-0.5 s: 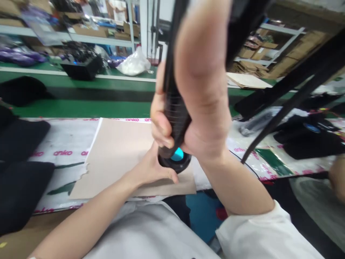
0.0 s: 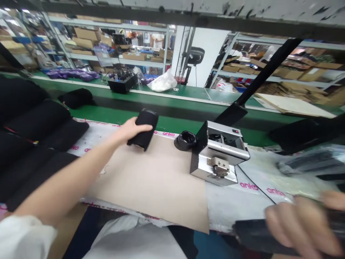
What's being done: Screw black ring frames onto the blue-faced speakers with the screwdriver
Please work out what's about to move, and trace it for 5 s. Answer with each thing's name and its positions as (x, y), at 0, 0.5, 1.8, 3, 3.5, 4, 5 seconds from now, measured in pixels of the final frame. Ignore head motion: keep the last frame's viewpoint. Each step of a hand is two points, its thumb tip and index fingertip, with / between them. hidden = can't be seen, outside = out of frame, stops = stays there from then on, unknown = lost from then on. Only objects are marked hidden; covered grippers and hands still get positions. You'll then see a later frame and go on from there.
black electric screwdriver: hidden outside (304, 258) (185, 179) (199, 194) (194, 167) (201, 173)
black blue-faced speaker: (143, 129) (140, 103) (124, 104) stops
black blue-faced speaker: hidden hidden hidden (48, 179) (55, 176) (111, 158) (138, 170)
black ring frame: (187, 137) (187, 137) (179, 143) (170, 154) (171, 155) (171, 155) (173, 160)
black ring frame: (185, 141) (185, 141) (178, 147) (169, 157) stops
black ring frame: (184, 144) (184, 144) (178, 151) (168, 159) stops
left hand: (153, 127)/(147, 125) (156, 107)/(153, 100) (169, 155)/(169, 152) (154, 150)/(158, 150) (77, 171)/(59, 153) (118, 175)/(104, 141) (152, 186)/(131, 152)

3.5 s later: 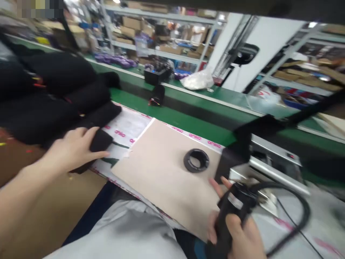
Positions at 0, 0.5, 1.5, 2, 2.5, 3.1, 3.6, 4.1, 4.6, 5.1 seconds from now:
black electric screwdriver: (231, 216) (227, 183) (243, 196) (275, 236) (203, 211) (249, 202) (220, 192) (221, 192) (216, 189) (210, 181)
black blue-faced speaker: (92, 148) (143, 147) (167, 167) (177, 193) (182, 181) stops
black ring frame: (197, 159) (197, 159) (207, 168) (223, 189) (192, 179) (198, 180) (184, 181) (184, 182) (183, 181) (182, 179)
left hand: (107, 149)/(96, 129) (144, 165)/(138, 128) (176, 188)/(160, 146) (172, 221)/(191, 169) (189, 210)/(174, 150) (186, 209)/(180, 150) (186, 210)/(183, 150) (186, 213)/(186, 152) (186, 210)/(186, 154) (187, 223)/(190, 155)
right hand: (229, 204)/(221, 181) (206, 179)/(213, 168) (207, 180)/(225, 177) (227, 207)/(250, 205) (191, 214)/(200, 191) (194, 208)/(220, 172) (184, 203)/(200, 168) (186, 207)/(199, 167) (185, 205)/(200, 169) (182, 199)/(196, 163)

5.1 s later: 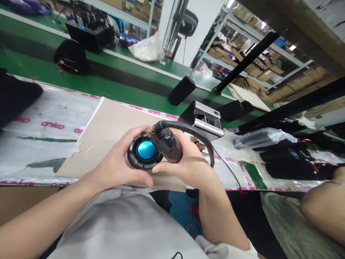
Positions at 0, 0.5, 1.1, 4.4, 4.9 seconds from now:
black electric screwdriver: (168, 144) outside (259, 118) hidden hidden
black blue-faced speaker: (145, 151) (153, 153) (174, 153) (173, 150) (171, 152)
black ring frame: (145, 150) (152, 152) (174, 153) (173, 149) (170, 151)
left hand: (155, 182)/(149, 127) (162, 164)/(158, 133) (182, 167)/(179, 136) (184, 170)/(180, 138) (183, 167)/(180, 142)
right hand: (148, 167)/(156, 133) outside/(303, 142) (266, 110)/(233, 112) unknown

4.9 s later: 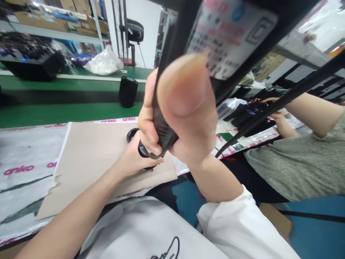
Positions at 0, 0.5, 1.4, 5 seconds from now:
black electric screwdriver: (186, 68) (236, 83) hidden hidden
black blue-faced speaker: (148, 149) (159, 146) (159, 143) outside
left hand: (162, 157)/(154, 137) (161, 158)/(151, 133) (161, 159)/(149, 132) (98, 136)/(71, 108)

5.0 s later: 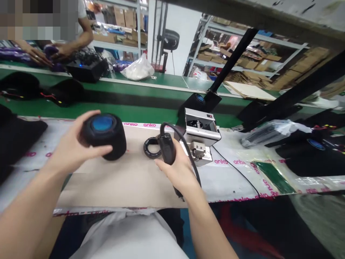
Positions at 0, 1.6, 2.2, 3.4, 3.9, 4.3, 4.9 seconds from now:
black electric screwdriver: hidden (159, 168) (140, 158) (139, 152) (135, 156) (134, 157) (306, 152)
black blue-faced speaker: (105, 135) (111, 172) (115, 168) (116, 165) (116, 166) (111, 167) (126, 170)
black ring frame: (153, 147) (137, 165) (114, 166) (116, 164) (115, 165) (113, 166) (123, 170)
left hand: (119, 142)/(103, 111) (121, 189)/(112, 149) (121, 193)/(122, 145) (119, 190)/(120, 142) (120, 191)/(122, 145) (118, 204)/(118, 142) (136, 180)/(130, 148)

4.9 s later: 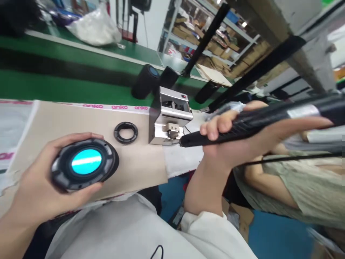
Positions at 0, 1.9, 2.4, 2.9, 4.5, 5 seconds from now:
black electric screwdriver: (259, 122) (260, 67) (260, 79) (261, 89) hidden hidden
black blue-faced speaker: (87, 163) (139, 150) (140, 150) (138, 150) (137, 147) (134, 148)
black ring frame: (84, 163) (139, 149) (141, 149) (138, 150) (137, 146) (134, 147)
left hand: (104, 172)/(90, 135) (149, 165)/(143, 129) (149, 164)/(143, 129) (147, 164)/(141, 130) (148, 163)/(141, 130) (149, 164)/(142, 137)
right hand: (312, 103)/(244, 109) (220, 1)/(183, 45) unknown

